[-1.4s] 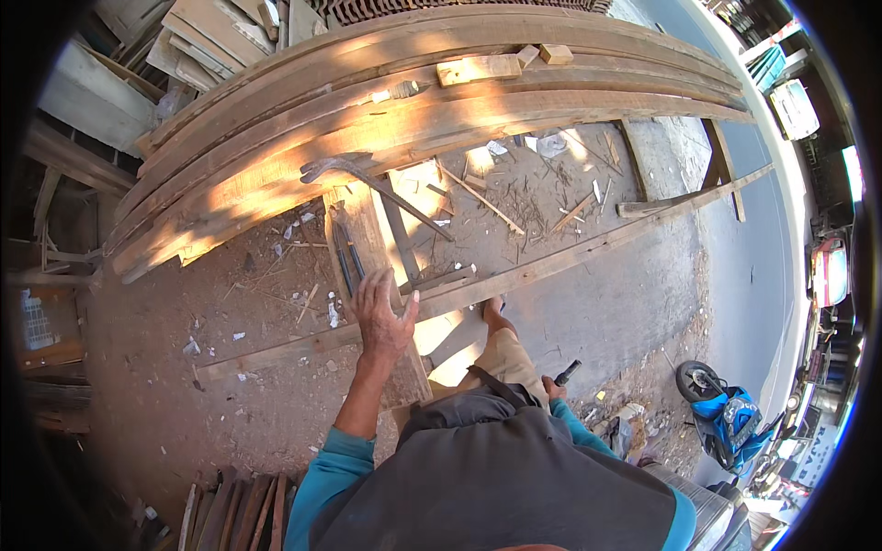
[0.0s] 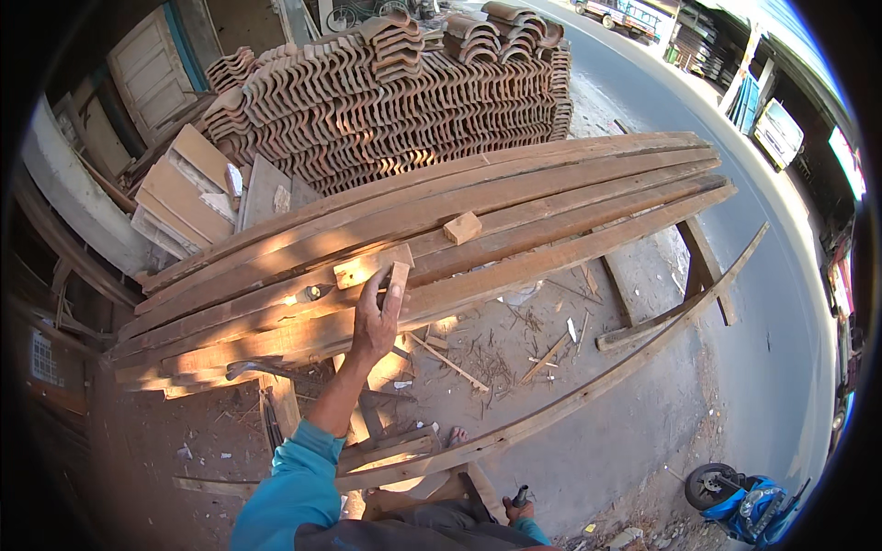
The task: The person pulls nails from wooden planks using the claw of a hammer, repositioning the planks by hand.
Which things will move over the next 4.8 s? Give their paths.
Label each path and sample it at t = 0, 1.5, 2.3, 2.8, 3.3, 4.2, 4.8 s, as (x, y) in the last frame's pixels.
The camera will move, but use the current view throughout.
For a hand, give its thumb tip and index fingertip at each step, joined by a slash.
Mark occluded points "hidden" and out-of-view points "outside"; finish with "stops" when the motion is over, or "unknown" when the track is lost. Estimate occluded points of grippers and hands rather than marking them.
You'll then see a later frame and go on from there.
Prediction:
claw hammer: (520, 497) (163, 518) (173, 472) (146, 490) (156, 477) (156, 474) (139, 486)
small wooden block: (400, 264) (205, 493) (206, 497) (200, 500) (182, 501) (172, 501) (172, 501)
long wooden plank with nail holes: (531, 424) (531, 424) (531, 424) (531, 424) (531, 424) (267, 480) (275, 480)
left hand: (398, 286)/(393, 269) (230, 483)/(221, 481) (246, 483)/(234, 479) (240, 485)/(232, 480) (223, 485)/(219, 477) (193, 450)/(189, 462) (190, 455)/(191, 463)
right hand: (501, 497)/(509, 507) (130, 502)/(138, 492) (144, 461)/(146, 452) (126, 475)/(135, 475) (127, 461)/(134, 462) (120, 466)/(129, 463) (113, 465)/(123, 465)

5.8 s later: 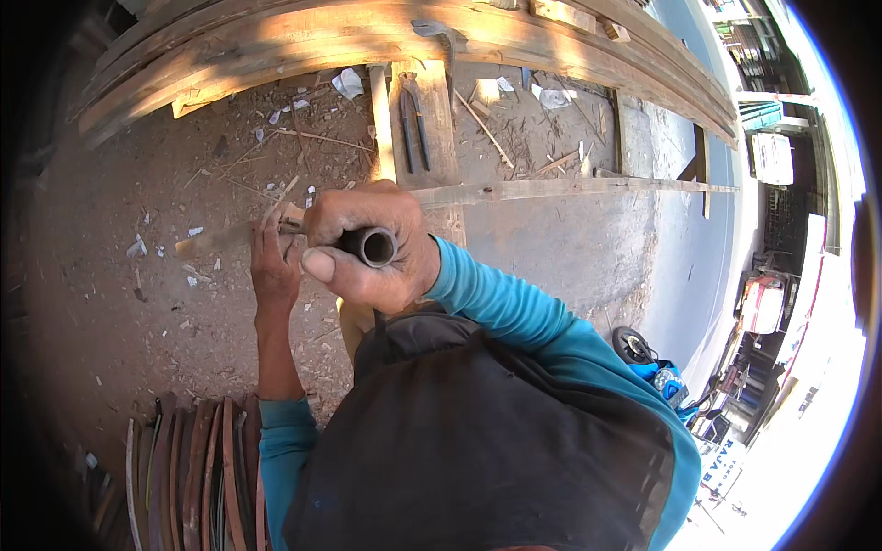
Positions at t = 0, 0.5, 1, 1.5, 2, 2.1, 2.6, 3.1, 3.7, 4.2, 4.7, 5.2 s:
claw hammer: (351, 242) (606, 284) (585, 322) (562, 321) (643, 315) (647, 315) (694, 280) (730, 153) (660, 63) (651, 78) stops
small wooden block: (291, 216) (504, 253) (510, 252) hidden hidden hidden (464, 235) (484, 230) (513, 224) (622, 49) (603, 53) (600, 54)
long wooden plank with nail holes: (496, 191) (496, 191) (496, 191) (496, 191) (496, 191) (496, 191) (496, 191) (496, 191) (496, 191) (496, 191) (496, 191) (572, 197)
left hand: (294, 249)/(276, 216) (471, 268)/(462, 238) (478, 262)/(477, 223) (452, 278)/(448, 243) (449, 263)/(432, 246) (455, 268)/(439, 250) (452, 266)/(444, 241) (446, 261)/(433, 243) (519, 242)/(490, 245) (604, 54)/(597, 36) (592, 59)/(582, 34) (514, 151)/(489, 150)
right hand: (316, 265)/(330, 260) (572, 280)/(582, 285) (569, 312)/(568, 316) (551, 329)/(551, 327) (624, 306)/(621, 308) (628, 306)/(626, 308) (683, 266)/(671, 273) (762, 183)/(748, 168) (694, 86)/(678, 78) (676, 117)/(662, 118) (678, 127)/(665, 128) (616, 167)/(611, 161)

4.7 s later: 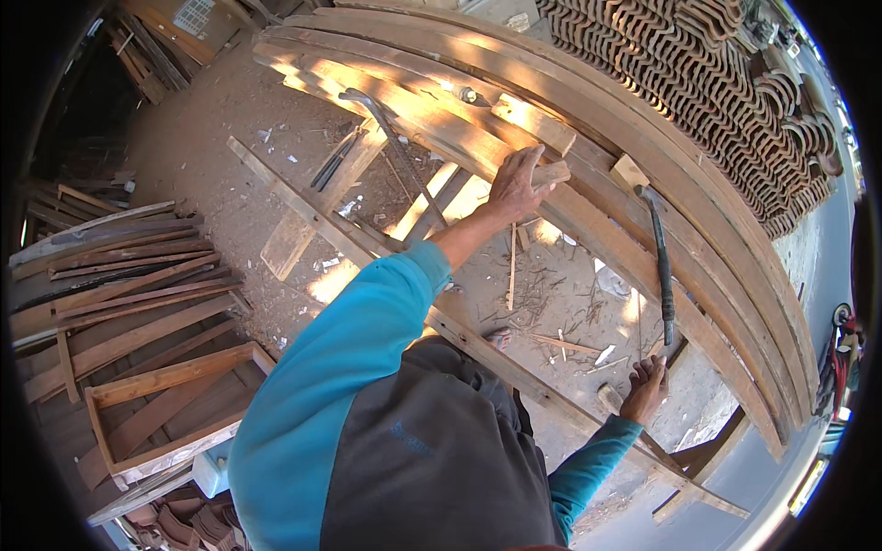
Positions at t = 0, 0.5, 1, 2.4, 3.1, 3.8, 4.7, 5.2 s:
long wooden plank with nail holes: (455, 335) (432, 312) (508, 382) (482, 364) (445, 375) (445, 372) (500, 344) (500, 344)
long wooden plank: hidden hidden hidden (629, 143) (603, 127) (591, 136) (585, 209) (530, 251)
left hand: (549, 186)/(540, 146) (358, 207)/(342, 193) (358, 240)/(353, 242) (361, 244)/(349, 245) (339, 252)/(336, 253) (346, 255)/(337, 258) (537, 140)/(539, 147) (525, 207)/(525, 205)
right hand: (666, 361)/(654, 356) (519, 341)/(531, 338) (632, 454)/(641, 472) (690, 320)/(711, 322) (691, 214)/(714, 211) (694, 240)/(709, 227) (677, 323)/(695, 300) (640, 385)/(657, 363)

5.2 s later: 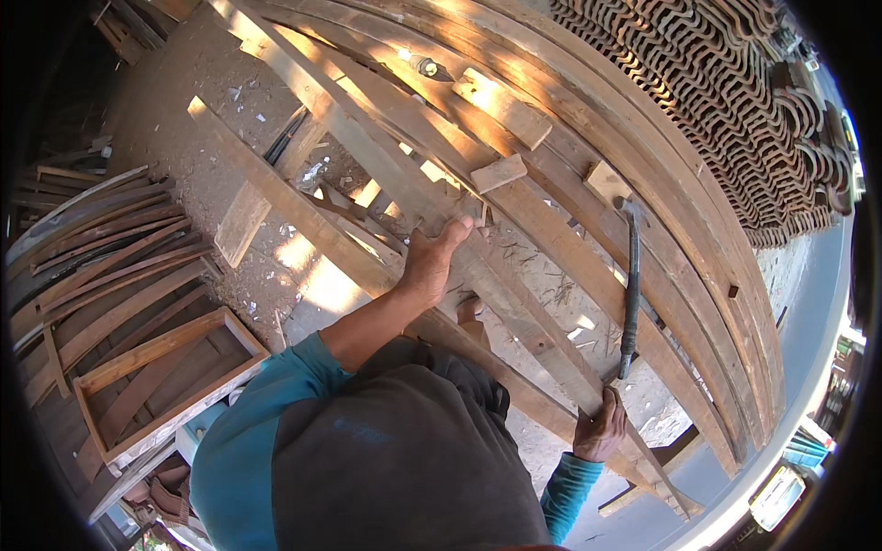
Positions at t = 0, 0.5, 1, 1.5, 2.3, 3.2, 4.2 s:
long wooden plank with nail holes: (441, 331) (441, 331) (441, 331) (475, 352) (441, 356) (451, 353) (499, 360)
long wooden plank: (475, 262) (496, 337) (500, 329) stops
short wooden batten: (743, 325) (743, 325) (743, 325) (743, 325) (743, 325) (705, 343) (696, 357)
left hand: (467, 222)/(471, 214) (420, 253)/(426, 259) (357, 270)/(351, 278) (365, 238)/(370, 238) (341, 245)/(343, 246) (341, 236)/(341, 238) (361, 227)/(352, 218)
right hand: (588, 404)/(608, 388) (553, 407)/(573, 390) (590, 426)/(611, 431) (577, 422)/(568, 435) (721, 301)/(741, 317) (698, 312)/(706, 325) (588, 424)/(580, 415)

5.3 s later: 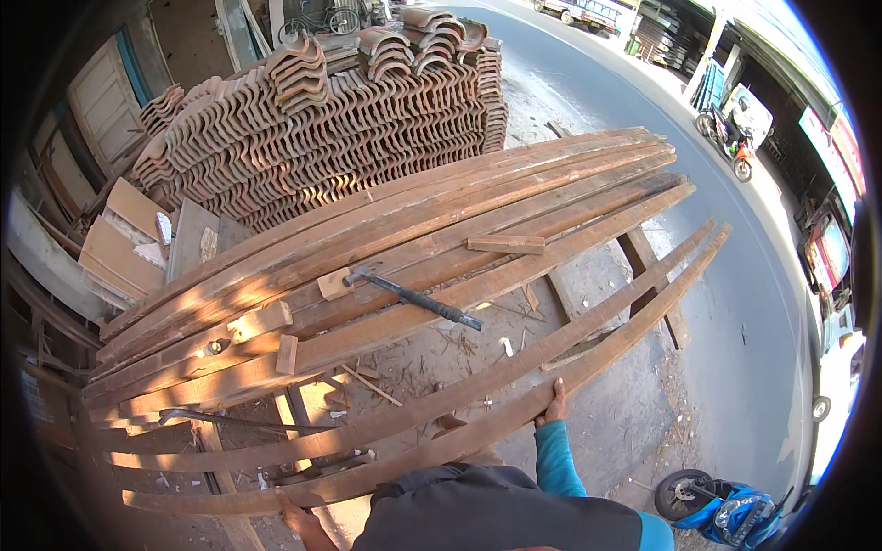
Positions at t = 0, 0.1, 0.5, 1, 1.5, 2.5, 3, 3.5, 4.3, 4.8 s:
long wooden plank with nail holes: (448, 446) (450, 450) (386, 455) (423, 471) (402, 456) (391, 310) (337, 228) stops
long wooden plank: (441, 402) (441, 402) (441, 402) (441, 402) (441, 402) (441, 402) (441, 402) (441, 402) (403, 428) (362, 430)
left hand: (276, 489)/(284, 489) (267, 499)/(272, 497) (277, 493)/(286, 475) (267, 521)/(276, 504) (210, 494)/(216, 476) (167, 401)/(177, 393) (186, 324)/(193, 344) (279, 313)/(257, 303) (372, 449)/(351, 419) (347, 413)/(323, 397)
right hand: (560, 378)/(551, 377) (559, 385)/(545, 384) (582, 373)/(562, 367) (592, 371)/(571, 367) (592, 369)/(571, 355) (488, 219)/(467, 221) (463, 203)/(458, 218) (456, 264)/(471, 264) (435, 325)/(448, 302) (441, 329)/(453, 322)

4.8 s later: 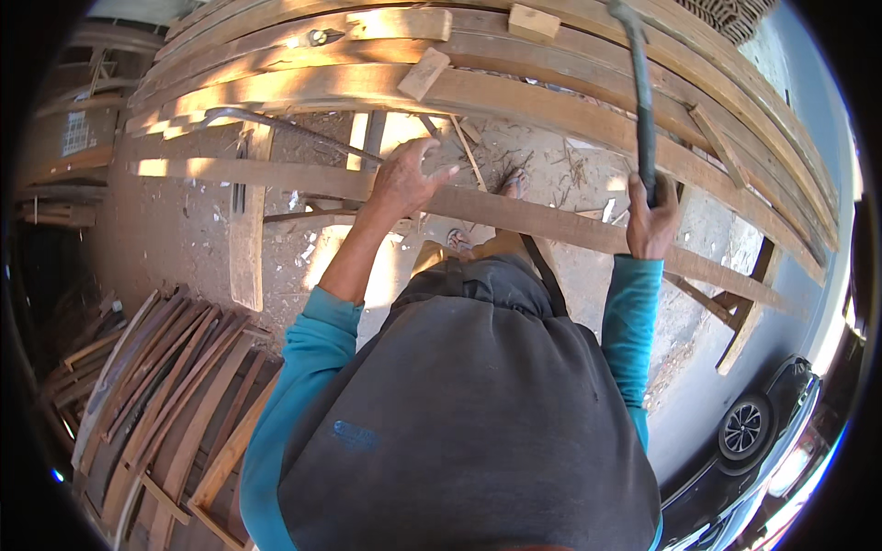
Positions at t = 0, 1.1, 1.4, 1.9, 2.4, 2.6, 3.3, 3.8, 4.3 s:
claw hammer: (645, 110) (595, 328) (601, 342) (649, 331) (600, 346) (608, 355) (615, 344) (616, 343) (588, 372)
long wooden plank: (455, 202) (555, 234) (582, 250) (610, 250) (591, 268) (584, 268) (568, 280) (571, 281) (625, 258)
left hand: (458, 180)/(440, 144) (446, 236)/(440, 203) (488, 253)/(475, 215) (535, 266)/(515, 221) (518, 287)/(520, 250) (514, 285)/(514, 254) (523, 298)/(516, 264) (525, 294)/(520, 262) (516, 280)/(517, 233)
right hand: (634, 179)/(644, 180) (570, 347)/(572, 352) (581, 365)/(582, 364) (624, 351)/(629, 352) (583, 369)/(583, 367) (589, 376)/(589, 375) (589, 356)/(589, 361) (592, 352)/(589, 359) (577, 382)/(578, 380)

